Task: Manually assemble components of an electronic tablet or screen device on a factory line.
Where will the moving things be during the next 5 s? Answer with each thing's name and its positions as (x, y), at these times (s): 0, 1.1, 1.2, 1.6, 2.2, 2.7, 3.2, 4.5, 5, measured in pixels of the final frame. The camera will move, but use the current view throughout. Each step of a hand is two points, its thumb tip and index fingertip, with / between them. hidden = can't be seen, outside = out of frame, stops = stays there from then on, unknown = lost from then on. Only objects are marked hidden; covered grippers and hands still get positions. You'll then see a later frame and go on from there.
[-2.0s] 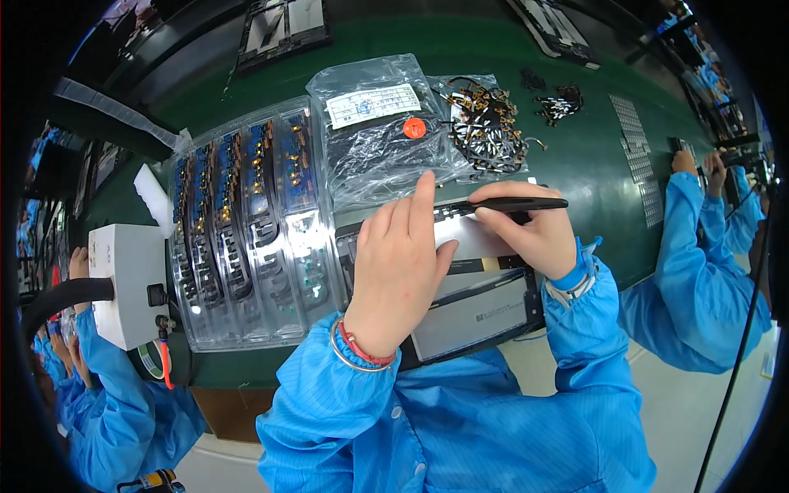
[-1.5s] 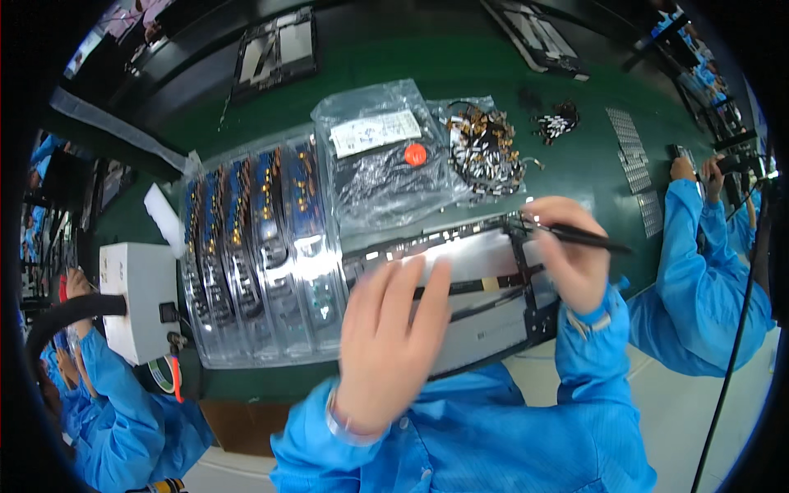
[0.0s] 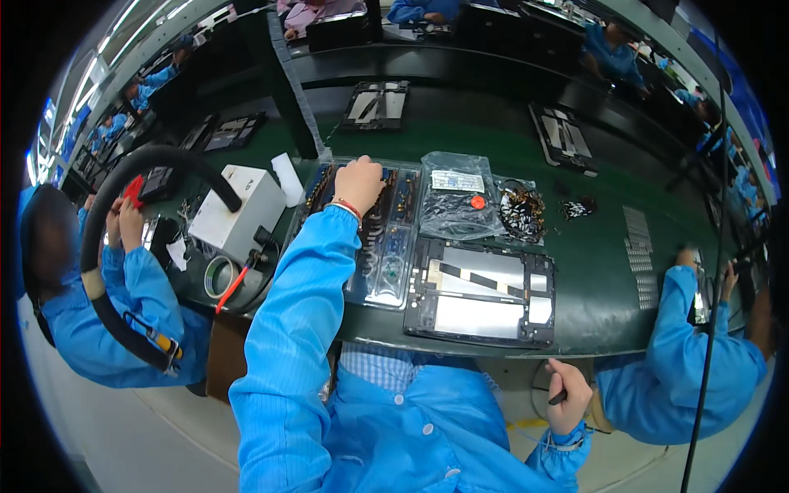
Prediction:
black tweezers: (558, 397) (461, 363) (455, 376) (415, 405) (439, 382) (457, 378) (455, 390) (565, 360) (499, 288)
thin black flex cable: hidden (417, 348) (416, 344) (402, 355) (399, 352) (422, 355) (415, 340) hidden (490, 250)
left hand: (378, 182)/(372, 177) (410, 388)/(411, 374) (408, 382)/(410, 370) (386, 374)/(391, 372) (272, 373)/(269, 376) (400, 336)/(402, 320) (408, 343)/(404, 330) (382, 199)/(391, 189) (474, 259)/(487, 225)
right hand: (555, 374)/(553, 361) (417, 363)/(409, 351) (414, 371)/(409, 359) (402, 378)/(397, 366) (402, 381)/(399, 371) (415, 382)/(413, 365) (413, 359)/(416, 342) (523, 338)/(525, 326) (507, 273)/(500, 253)

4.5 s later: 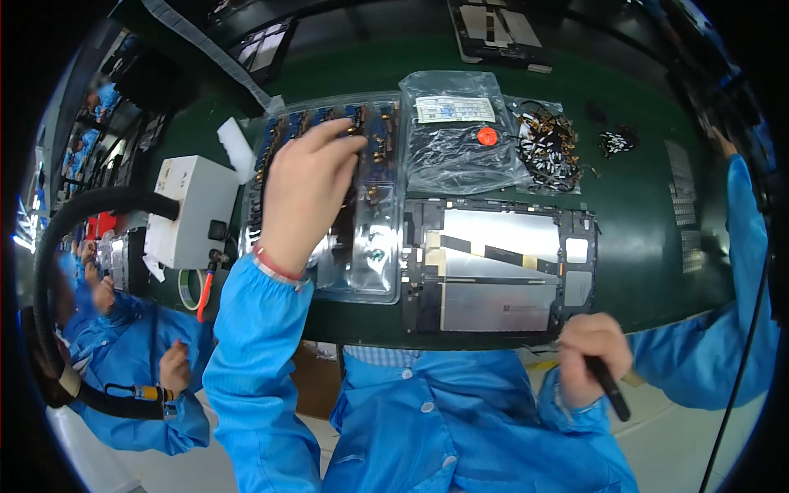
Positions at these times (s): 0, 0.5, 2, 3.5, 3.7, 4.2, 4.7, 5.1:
black tweezers: (605, 385) (522, 257) (624, 238) (523, 240) (526, 234) (544, 246) hidden hidden
tablet screen assembly: (498, 267) (498, 267) (498, 267) (488, 266) (485, 272) (485, 280) (516, 326) (471, 327)
thin black flex cable: hidden (506, 205) (552, 208) hidden hidden hidden hidden hidden
left hand: (345, 155)/(356, 139) (485, 222)/(500, 173) (472, 237)/(504, 213) (460, 359)/(483, 334) (460, 355)/(484, 336) (496, 340)/(499, 309) (489, 355)/(523, 323) (467, 366)/(507, 339)
right hand: (554, 344)/(559, 334) (530, 233)/(520, 208) (592, 226)/(592, 214) (529, 232)/(512, 209) (531, 233)/(509, 215) (556, 243)/(529, 204) (485, 189)/(464, 103) (533, 196)/(523, 91)

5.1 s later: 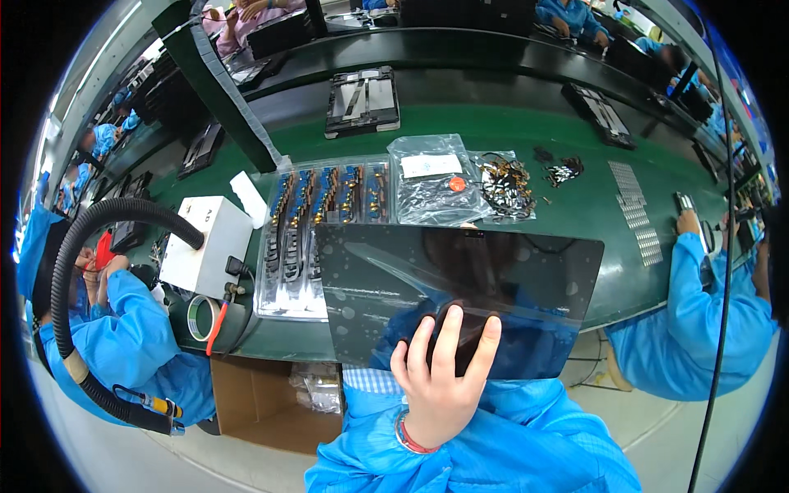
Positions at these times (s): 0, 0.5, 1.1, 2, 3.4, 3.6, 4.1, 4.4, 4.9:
black tweezers: hidden hidden (496, 266) hidden (494, 305) (542, 257) (613, 264) (607, 301) (601, 268)
tablet screen assembly: (459, 299) (494, 271) (467, 285) (475, 97) (414, 99) stops
tablet screen assembly: (362, 101) (362, 101) (362, 101) (362, 101) (295, 97) (338, 74) (493, 291) (500, 292) (475, 293)
dark rectangular pad: hidden (416, 287) (446, 211) (476, 128) (416, 119) stops
left hand: (462, 361)/(490, 323) (540, 349)/(537, 319) (442, 392)/(446, 369) (345, 326)/(343, 308) (291, 107)/(294, 107) (315, 91)/(318, 90) (431, 321)/(423, 287) (452, 389)/(455, 344) (465, 342)/(459, 297)
right hand: (482, 198)/(470, 141) (565, 242)/(533, 191) (511, 265)/(491, 237) (548, 116)/(550, 121) (477, 283)/(468, 271) (514, 250)/(519, 226) (591, 274)/(574, 244) (580, 302)/(578, 274) (574, 246)/(557, 253)

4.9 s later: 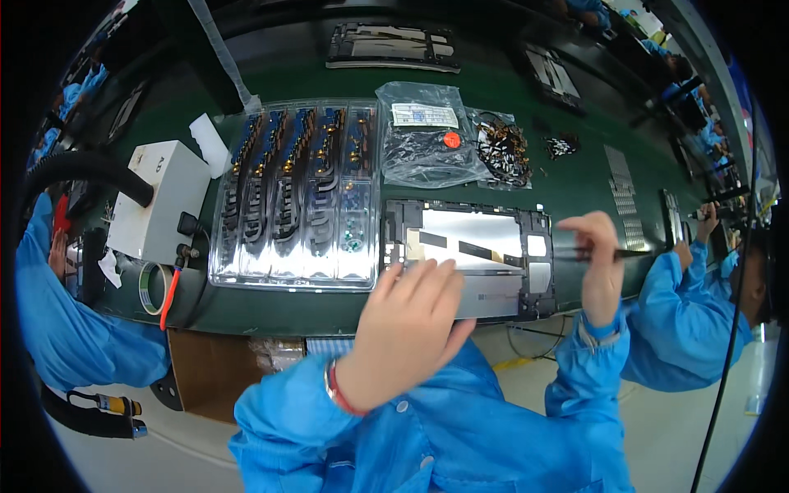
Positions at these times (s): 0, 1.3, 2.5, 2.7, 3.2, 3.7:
black tweezers: (610, 254) (480, 171) (494, 358) (217, 358) (187, 383) (534, 200)
left hand: (456, 318)/(455, 267) (445, 225)/(424, 194) (418, 258)/(413, 226) (194, 356)/(204, 333) (167, 405)/(158, 377) (469, 233)/(467, 203)
right hand: (586, 227)/(564, 230) (452, 179)/(448, 169) (483, 369)/(475, 351) (208, 367)/(202, 364) (169, 403)/(168, 408) (501, 203)/(495, 194)

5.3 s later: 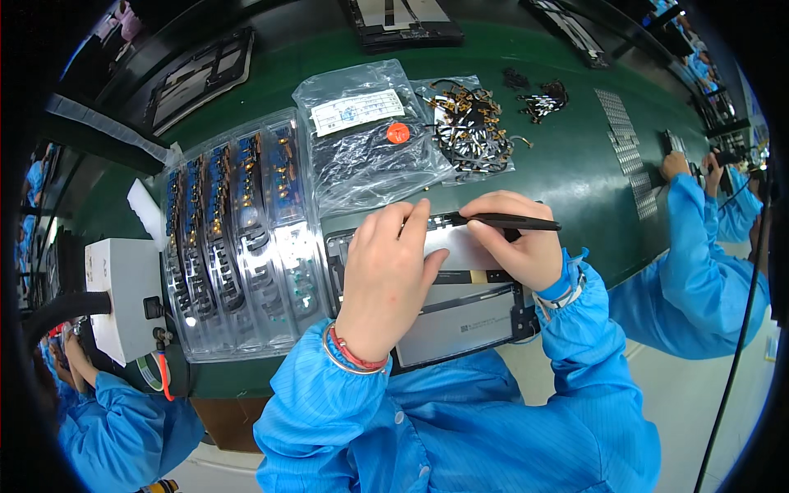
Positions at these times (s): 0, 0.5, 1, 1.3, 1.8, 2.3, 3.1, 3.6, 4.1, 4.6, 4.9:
black tweezers: (512, 221) (513, 222) (585, 267) (560, 276) (568, 284) (532, 345) (466, 387) (422, 435) (437, 394) (449, 409) (471, 411)
tablet screen assembly: (438, 290) (438, 290) (438, 290) (444, 288) (445, 260) (440, 274) stops
thin black flex cable: hidden hidden hidden hidden hidden hidden (400, 371) (376, 396) (369, 375) (390, 414) (382, 400)
right hand: (475, 228)/(468, 212) (475, 226)/(469, 212) (554, 240)/(547, 240) (554, 273)/(551, 258) (560, 276)/(558, 253) (514, 312)/(504, 300) (404, 392)/(396, 380) (389, 412)/(375, 408) (394, 399)/(378, 390) (403, 420)/(381, 400) (383, 406)/(372, 397)

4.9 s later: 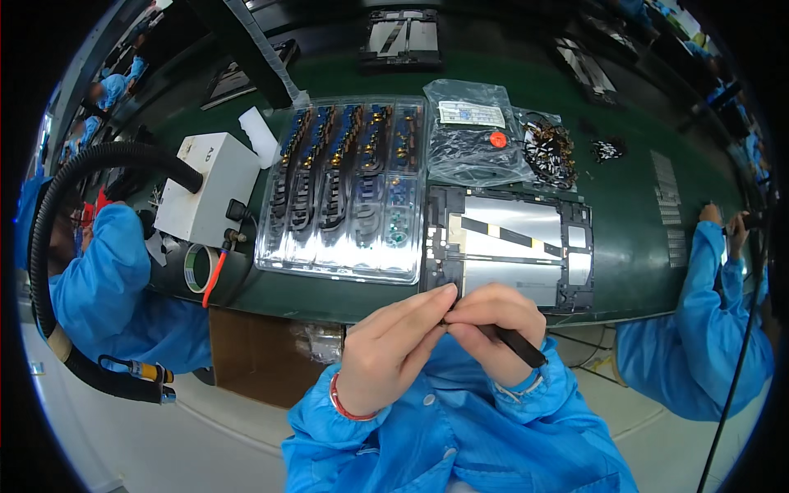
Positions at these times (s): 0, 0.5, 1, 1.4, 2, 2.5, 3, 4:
black tweezers: (519, 345) (484, 394) (532, 360) (594, 267) (517, 234) (537, 232) (619, 234) (589, 233)
thin black flex cable: (446, 320) (437, 316) (473, 305) (493, 252) (511, 197) (525, 197) (559, 200) (557, 203)
left hand: (438, 324)/(448, 292) (427, 326)/(427, 316) (349, 222)/(346, 215) (432, 231)/(442, 190) (497, 222)/(503, 162) (498, 221)/(521, 177) (496, 217)/(523, 190) (506, 223)/(513, 222)
right hand: (441, 332)/(442, 311) (435, 340)/(440, 321) (477, 327)/(478, 310) (571, 253)/(571, 235) (530, 218)/(523, 198) (549, 214)/(542, 197) (593, 224)/(588, 208) (579, 231)/(584, 205)

